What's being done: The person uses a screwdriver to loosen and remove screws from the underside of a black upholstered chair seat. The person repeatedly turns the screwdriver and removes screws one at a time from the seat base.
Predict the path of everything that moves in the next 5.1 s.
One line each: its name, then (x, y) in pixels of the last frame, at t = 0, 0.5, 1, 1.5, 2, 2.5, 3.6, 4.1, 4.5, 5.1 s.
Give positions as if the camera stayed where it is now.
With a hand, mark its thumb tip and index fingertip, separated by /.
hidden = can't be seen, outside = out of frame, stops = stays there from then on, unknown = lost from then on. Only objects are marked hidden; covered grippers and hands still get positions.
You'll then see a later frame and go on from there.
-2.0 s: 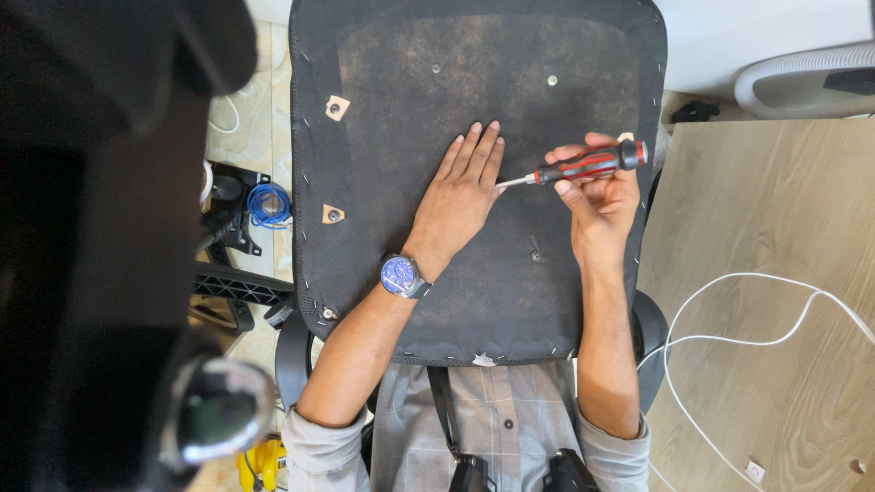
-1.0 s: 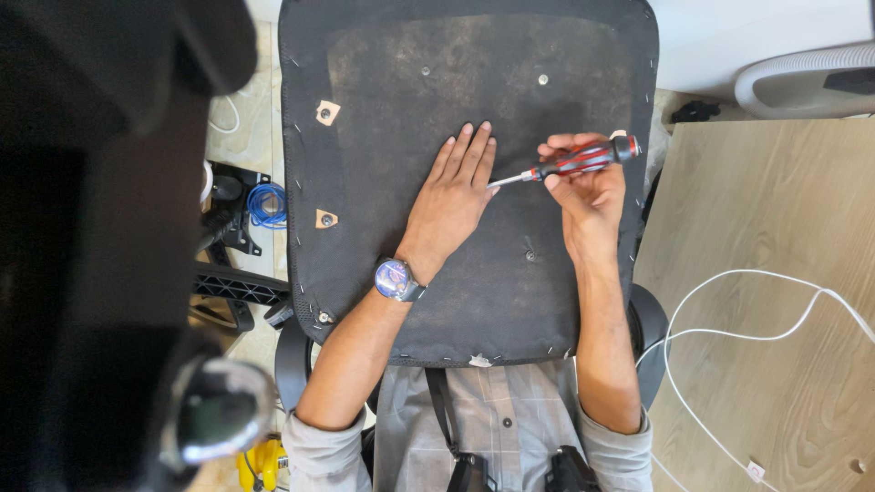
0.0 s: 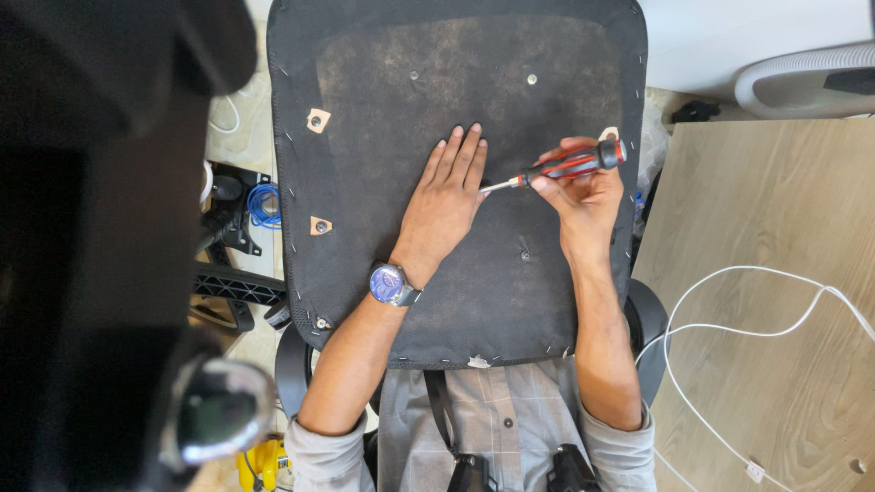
left hand: (488, 190)/(480, 141) (489, 189)/(479, 140) (486, 190)/(479, 142) (486, 191)/(479, 141) (486, 191)/(479, 142) (486, 190)/(478, 142) (455, 177)/(473, 139) (455, 176)/(473, 139) (479, 184)/(474, 138) (472, 229)/(489, 214)
right hand: (533, 180)/(565, 138) (541, 181)/(575, 136) (529, 182)/(562, 141) (533, 185)/(565, 138) (531, 180)/(559, 139) (541, 180)/(571, 139) (543, 174)/(580, 146) (544, 175)/(570, 137) (548, 177)/(582, 141) (550, 168)/(584, 133)

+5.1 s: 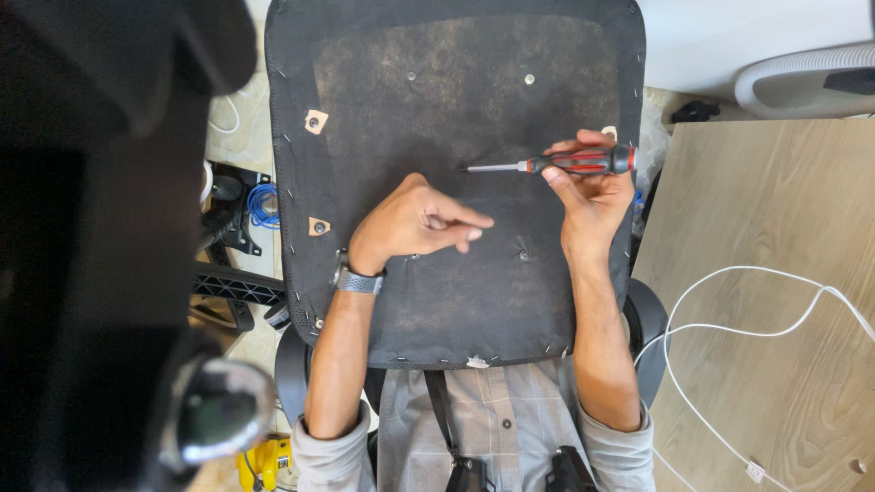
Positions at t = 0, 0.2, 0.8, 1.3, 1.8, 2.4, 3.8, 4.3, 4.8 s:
red and black screwdriver: (558, 163) (560, 163) (556, 165) (556, 171) (554, 166) (554, 163) (634, 154) (716, 148) (714, 146)
left hand: (470, 230)/(487, 216) (478, 195)/(482, 184) (484, 181)/(471, 130) stops
right hand: (547, 169)/(581, 134) (550, 171)/(582, 143) (540, 178)/(574, 142) (535, 181)/(573, 142) (536, 181)/(573, 138) (535, 182)/(570, 139) (621, 157)/(661, 138) (705, 150)/(761, 134) (702, 145)/(754, 127)

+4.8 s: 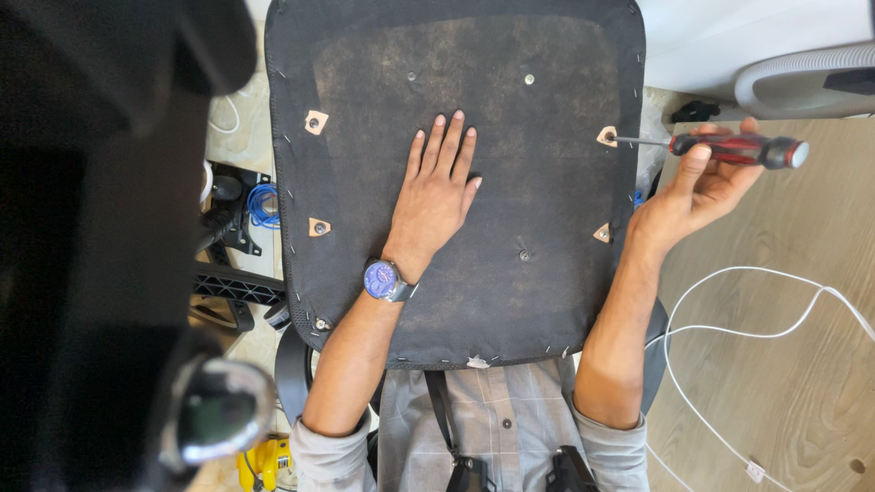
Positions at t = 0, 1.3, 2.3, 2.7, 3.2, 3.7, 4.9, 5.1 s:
red and black screwdriver: (712, 146) (560, 163) (554, 168) (549, 167) (547, 165) (545, 164) (553, 171) (549, 163)
right hand: (700, 144)/(752, 126) (552, 168)/(577, 145) (546, 173)/(574, 143) (542, 174)/(571, 139) (545, 170)/(571, 138) (540, 176)/(571, 137) (536, 174)/(568, 144) (541, 181)/(572, 142)

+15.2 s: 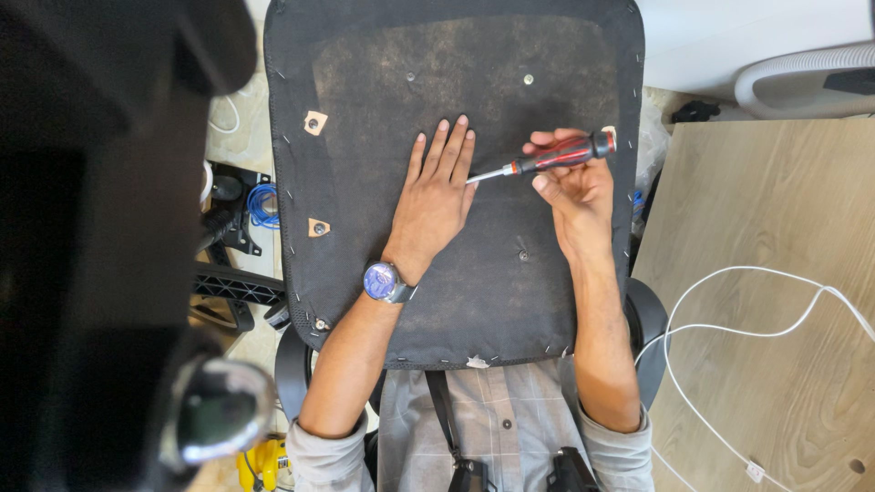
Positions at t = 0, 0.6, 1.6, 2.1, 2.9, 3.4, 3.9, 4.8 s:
left hand: (477, 183)/(468, 134) (477, 182)/(469, 133) (463, 244)/(487, 215) (481, 202)/(495, 186) (486, 185)/(476, 135) stops
right hand: (536, 180)/(559, 143) (530, 177)/(556, 143) (560, 161)/(578, 142) (554, 163)/(580, 128) (546, 168)/(572, 140) (552, 163)/(571, 133) (545, 170)/(568, 138) (556, 168)/(576, 136)

